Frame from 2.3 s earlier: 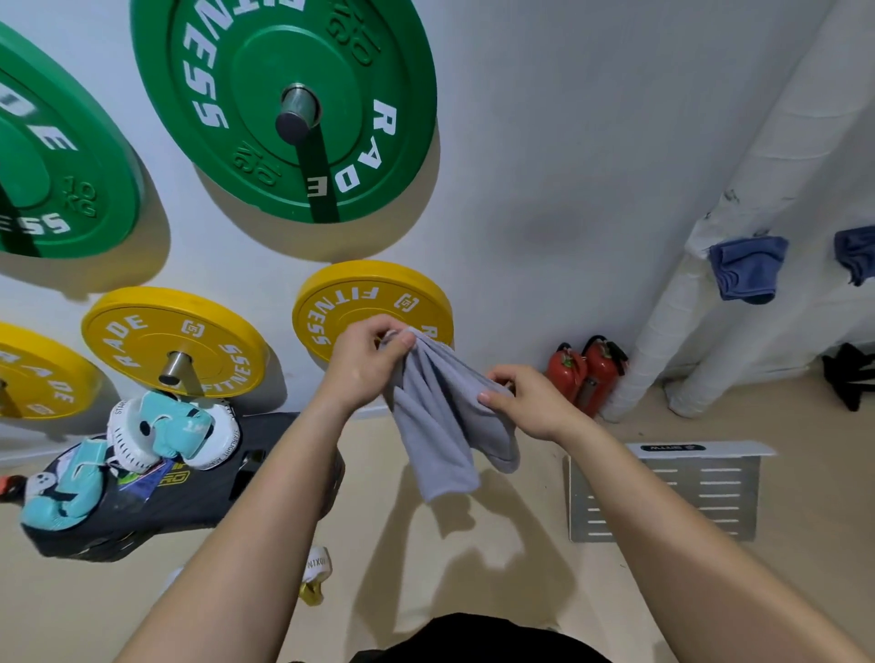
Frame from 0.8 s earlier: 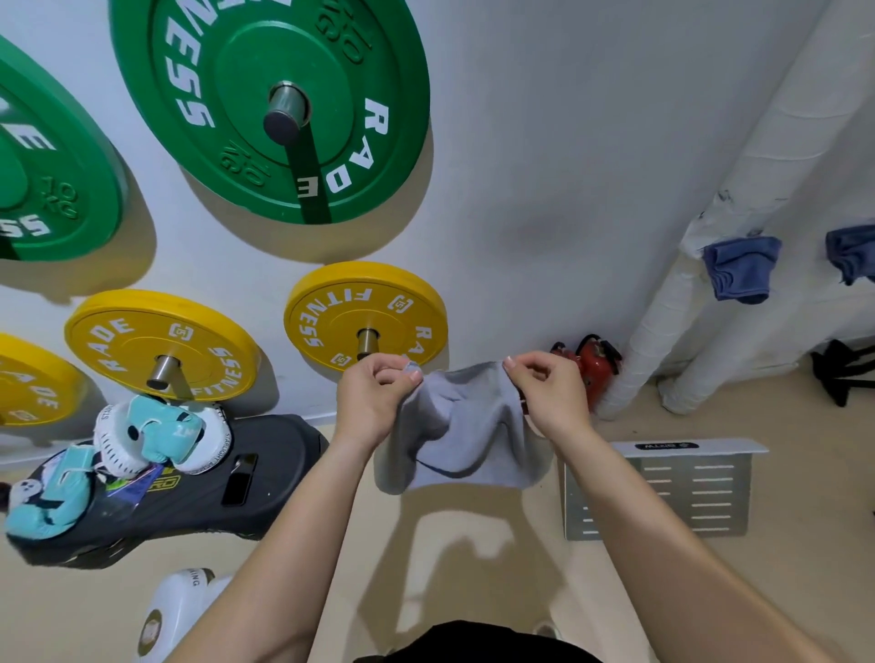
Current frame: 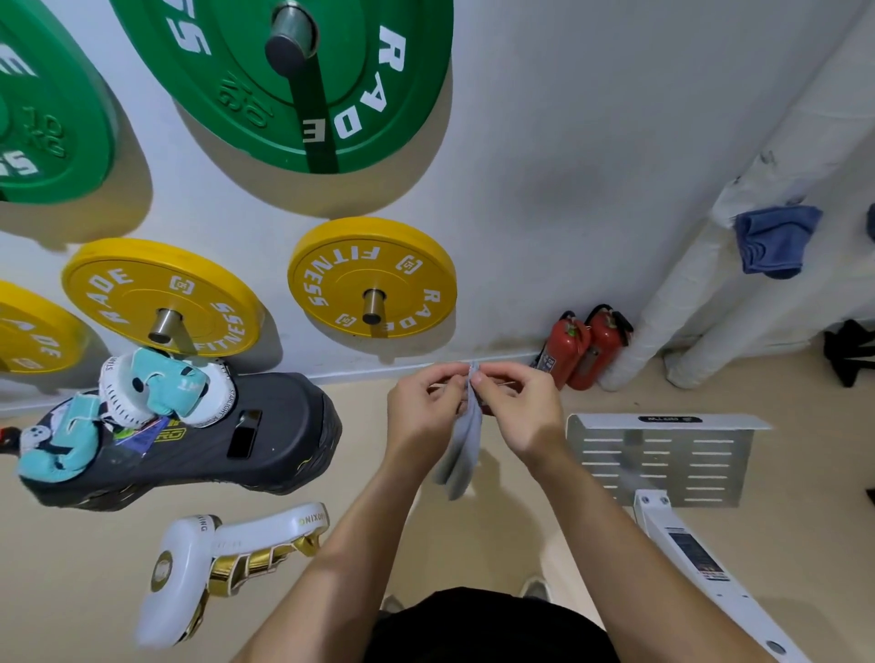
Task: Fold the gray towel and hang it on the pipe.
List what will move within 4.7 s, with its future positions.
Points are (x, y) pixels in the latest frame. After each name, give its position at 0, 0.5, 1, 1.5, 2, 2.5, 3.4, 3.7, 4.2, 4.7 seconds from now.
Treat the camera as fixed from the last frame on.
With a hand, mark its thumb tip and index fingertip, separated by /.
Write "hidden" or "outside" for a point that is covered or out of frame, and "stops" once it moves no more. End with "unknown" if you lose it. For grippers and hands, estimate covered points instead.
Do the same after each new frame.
gray towel: (463, 440) (471, 431) (493, 362) (513, 349) (458, 346) (473, 411) (478, 408) (505, 401) (488, 396) (462, 386)
left hand: (459, 380)/(472, 372) (454, 384)/(449, 370) (465, 426)/(450, 411) (407, 380)/(414, 382) (318, 307)/(328, 312) (457, 362)/(455, 368) (436, 383)/(429, 330) (451, 394)/(440, 341) (447, 342)/(448, 352) (473, 311)/(478, 308)
right hand: (474, 377)/(471, 372) (470, 372)/(472, 373) (500, 289)/(498, 290) (555, 242)/(558, 242) (578, 296)/(578, 309) (493, 363)/(491, 362) (485, 367)/(480, 360) (518, 340)/(509, 335) (545, 334)/(542, 338) (483, 332)/(497, 328)

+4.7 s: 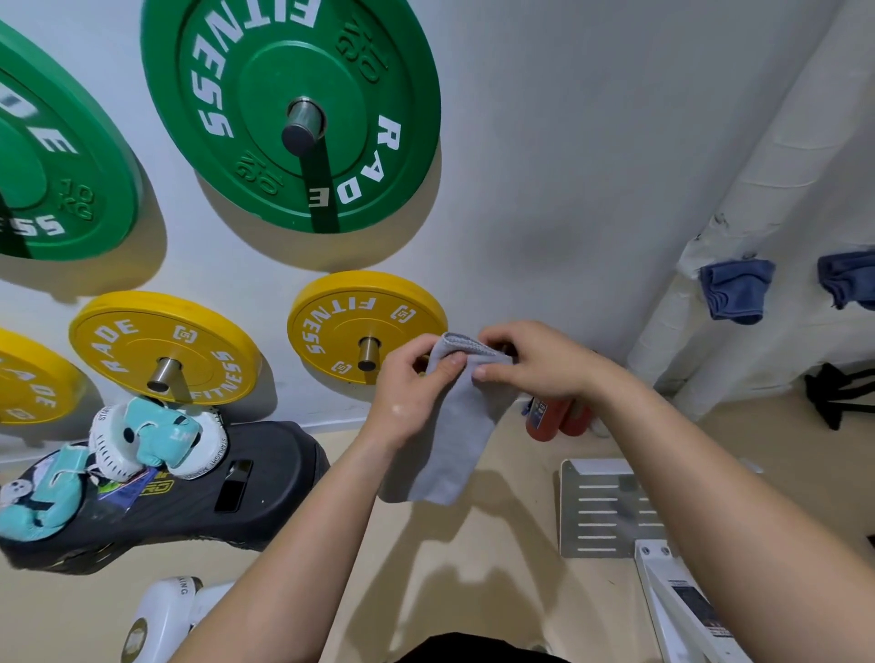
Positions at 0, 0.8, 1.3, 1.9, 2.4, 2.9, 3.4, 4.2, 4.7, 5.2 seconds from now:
gray towel: (451, 421) (487, 329) (451, 389) (455, 427) (446, 420) (456, 412) (451, 423) (561, 377) (829, 107) outside
left hand: (460, 353)/(464, 351) (427, 421)/(425, 419) (344, 365)/(337, 382) (445, 384)/(448, 405) (438, 379)/(451, 396) (440, 398)/(436, 401) (407, 372)/(398, 384) (519, 325)/(508, 346) (788, 32)/(762, 68) outside
right hand: (469, 371)/(481, 368) (516, 221)/(521, 233) (556, 357)/(558, 376) (468, 393)/(467, 402) (457, 401)/(448, 394) (461, 440)/(487, 373) (480, 385)/(479, 384) (612, 330)/(605, 360) outside outside

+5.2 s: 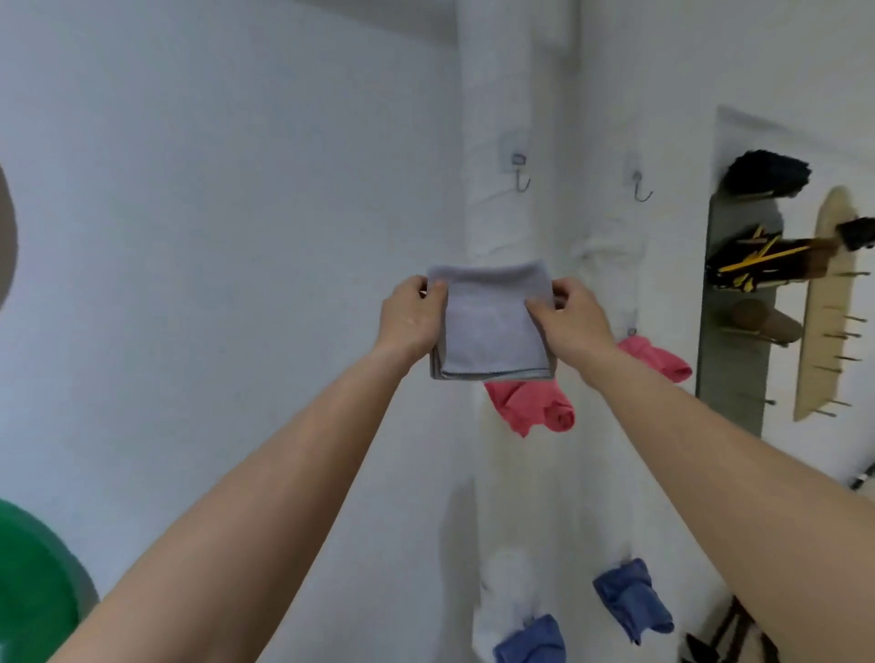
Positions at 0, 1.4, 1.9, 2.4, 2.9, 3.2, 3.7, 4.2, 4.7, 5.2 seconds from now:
gray towel: (491, 321) (523, 185) (524, 194) (531, 195) (527, 200) (535, 189) stops
left hand: (437, 277)/(442, 301) (481, 166)/(488, 159) (528, 172)/(488, 182) (524, 167)/(522, 155) (525, 188)/(520, 168) (525, 166)/(521, 141) (519, 182)/(520, 176) (515, 186)/(520, 171) (520, 186)/(526, 175) (520, 181)/(524, 168)
right hand: (529, 297)/(536, 292) (548, 163)/(543, 185) (533, 174)/(526, 179) (538, 179)/(521, 183) (537, 192)/(520, 170) (552, 169)/(541, 139) (531, 190)/(519, 169) (530, 188)/(517, 178) (541, 190)/(525, 170) (544, 184)/(523, 172)

